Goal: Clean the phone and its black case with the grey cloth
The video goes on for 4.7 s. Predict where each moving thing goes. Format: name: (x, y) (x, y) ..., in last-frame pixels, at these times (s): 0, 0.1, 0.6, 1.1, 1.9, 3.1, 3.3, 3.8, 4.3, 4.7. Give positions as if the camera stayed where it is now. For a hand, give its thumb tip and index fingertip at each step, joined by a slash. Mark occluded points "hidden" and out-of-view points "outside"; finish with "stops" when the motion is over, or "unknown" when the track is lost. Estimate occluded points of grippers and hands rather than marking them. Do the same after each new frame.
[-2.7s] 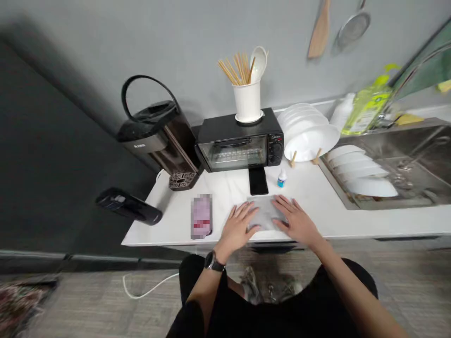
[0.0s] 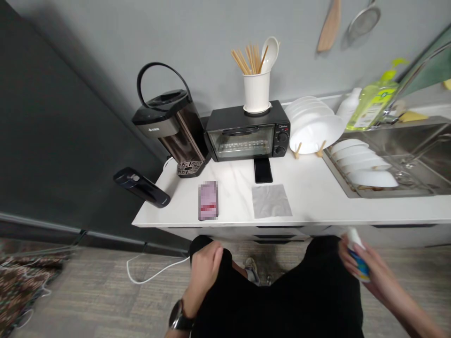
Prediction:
small white and blue spray bottle: (358, 255) (332, 249) (311, 235) (289, 206) (284, 196) (281, 196) (283, 196) (290, 182) (281, 194) (279, 194)
left hand: (219, 246)/(219, 257) (241, 224)/(240, 233) (250, 188)/(251, 193) (248, 185)/(250, 192) (260, 195)/(264, 199) (249, 188)/(253, 198) (248, 187)/(252, 197) stops
right hand: (352, 244)/(343, 245) (333, 232)/(322, 239) (312, 215)/(303, 227) (283, 208)/(279, 197) (278, 197)/(274, 186) (279, 197)/(273, 191) (279, 196)/(273, 190) (280, 187)/(277, 181) (270, 192)/(278, 196) (269, 193)/(277, 198)

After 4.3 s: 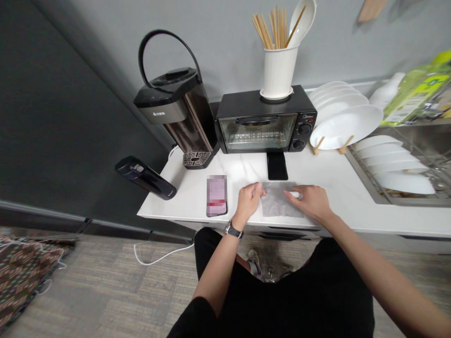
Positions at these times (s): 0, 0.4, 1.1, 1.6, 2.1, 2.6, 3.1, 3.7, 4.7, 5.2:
small white and blue spray bottle: (297, 194) (294, 194) (291, 192) (287, 192) (308, 181) (307, 187) (287, 192) (293, 207) (316, 159) (316, 159)
left hand: (261, 183)/(265, 197) (260, 182)/(265, 196) (260, 182)/(264, 195) (260, 182)/(264, 195) (260, 181)/(264, 195) (260, 182)/(264, 194) (260, 181)/(263, 194) (289, 210)/(282, 211) (285, 210)/(281, 188) (286, 180)/(283, 173)
right hand: (285, 191)/(292, 195) (284, 191)/(291, 197) (283, 190)/(292, 195) (278, 190)/(287, 194) (314, 160)/(309, 185) (304, 175)/(308, 196) (278, 191)/(286, 193) (283, 208)/(291, 207) (312, 171)/(330, 159) (305, 224)/(299, 213)

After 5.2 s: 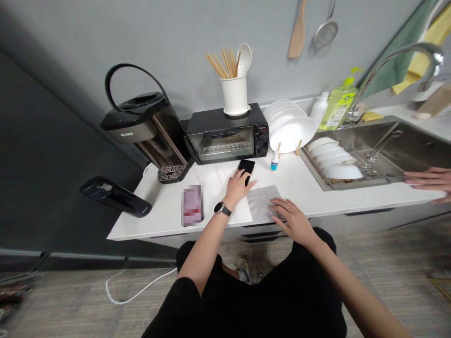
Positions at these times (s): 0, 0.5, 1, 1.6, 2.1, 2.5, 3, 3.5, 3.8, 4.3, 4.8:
grey cloth: (265, 204) (265, 204) (265, 204) (265, 204) (265, 204) (265, 204) (265, 204) (265, 204) (265, 204) (271, 203) (259, 193)
black smartphone: (245, 172) (241, 185) (264, 234) (263, 235) (262, 245) (226, 232) (247, 175) (251, 175) (245, 177) stops
black phone case: hidden hidden (264, 234) (264, 234) (274, 230) (261, 238) (275, 239) (271, 226) (264, 209) (237, 212) (253, 206)
left hand: (254, 183)/(251, 177) (240, 197)/(232, 173) (256, 247)/(253, 220) (259, 251)/(252, 220) (263, 265)/(246, 220) (239, 248)/(226, 220) (246, 187)/(243, 169) (249, 183)/(248, 170) (256, 228)/(250, 195) (232, 225)/(225, 205) (254, 217)/(244, 191)
right hand: (271, 218)/(266, 209) (271, 208)/(268, 196) (274, 209)/(262, 218) (275, 208)/(260, 217) (283, 226)/(266, 219) (282, 227)/(276, 211) (299, 222)/(292, 211) (295, 209)/(287, 201) (285, 198)/(280, 190) (277, 193)/(277, 193) (259, 204)/(257, 198)

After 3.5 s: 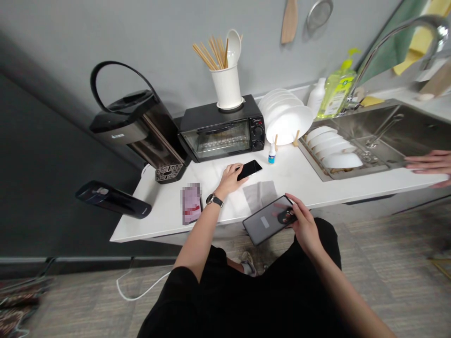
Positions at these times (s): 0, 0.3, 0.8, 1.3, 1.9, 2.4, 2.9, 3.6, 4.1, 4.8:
grey cloth: (260, 195) (260, 195) (268, 198) (255, 189) (256, 195) (247, 190) (262, 190) (252, 200) (243, 197) (251, 194)
black phone case: (270, 220) (263, 204) (236, 208) (252, 201) (256, 198) (261, 196) (257, 198) (261, 199) stops
left hand: (247, 179)/(245, 165) (255, 223)/(248, 191) (232, 221)/(224, 201) (253, 212)/(242, 187) (254, 213)/(242, 186) (251, 209)/(244, 184) (255, 214)/(246, 185) (255, 212)/(247, 186) (250, 209)/(246, 185) (253, 209)/(247, 185)
right hand: (293, 202)/(286, 194) (283, 191)/(278, 183) (275, 187)/(275, 187) (258, 199)/(256, 193) (261, 214)/(257, 202) (243, 212)/(247, 196) (268, 204)/(265, 195) (261, 211)/(257, 205) (241, 212)/(244, 200) (252, 208)/(252, 197)

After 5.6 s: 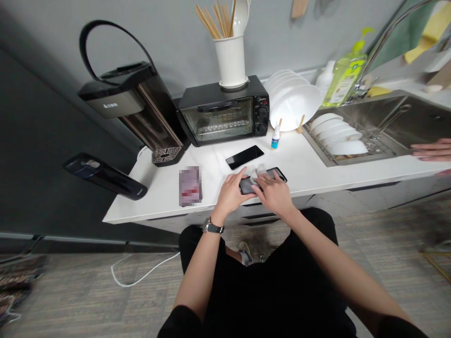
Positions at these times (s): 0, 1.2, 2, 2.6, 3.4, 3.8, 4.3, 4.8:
grey cloth: (256, 176) (266, 180) (269, 177) (244, 184) (242, 183) (270, 174) (245, 185) (265, 174)
right hand: (252, 188)/(252, 182) (268, 191)/(265, 184) (269, 188)/(267, 181) (245, 200)/(242, 192) (241, 202)/(240, 191) (269, 184)/(270, 178) (248, 200)/(245, 193) (257, 188)/(259, 178)

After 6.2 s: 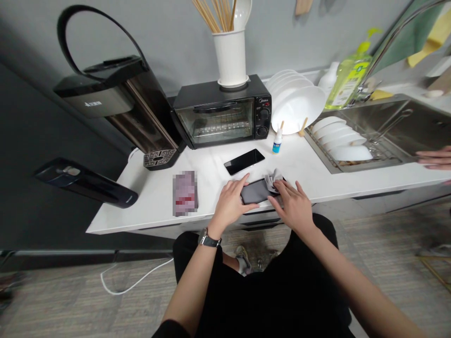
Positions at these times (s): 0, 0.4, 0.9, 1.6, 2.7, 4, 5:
grey cloth: (273, 181) (250, 194) (243, 193) (242, 191) (273, 179) (256, 187) (259, 186)
left hand: (257, 205)/(250, 174) (253, 205)/(247, 175) (250, 201)/(246, 175) (248, 200)/(246, 175) (256, 204)/(248, 172) stops
right hand: (269, 195)/(269, 184) (253, 211)/(250, 199) (237, 214)/(240, 195) (235, 212)/(238, 196) (263, 195)/(266, 182) (251, 206)/(253, 190) (253, 202)/(256, 187)

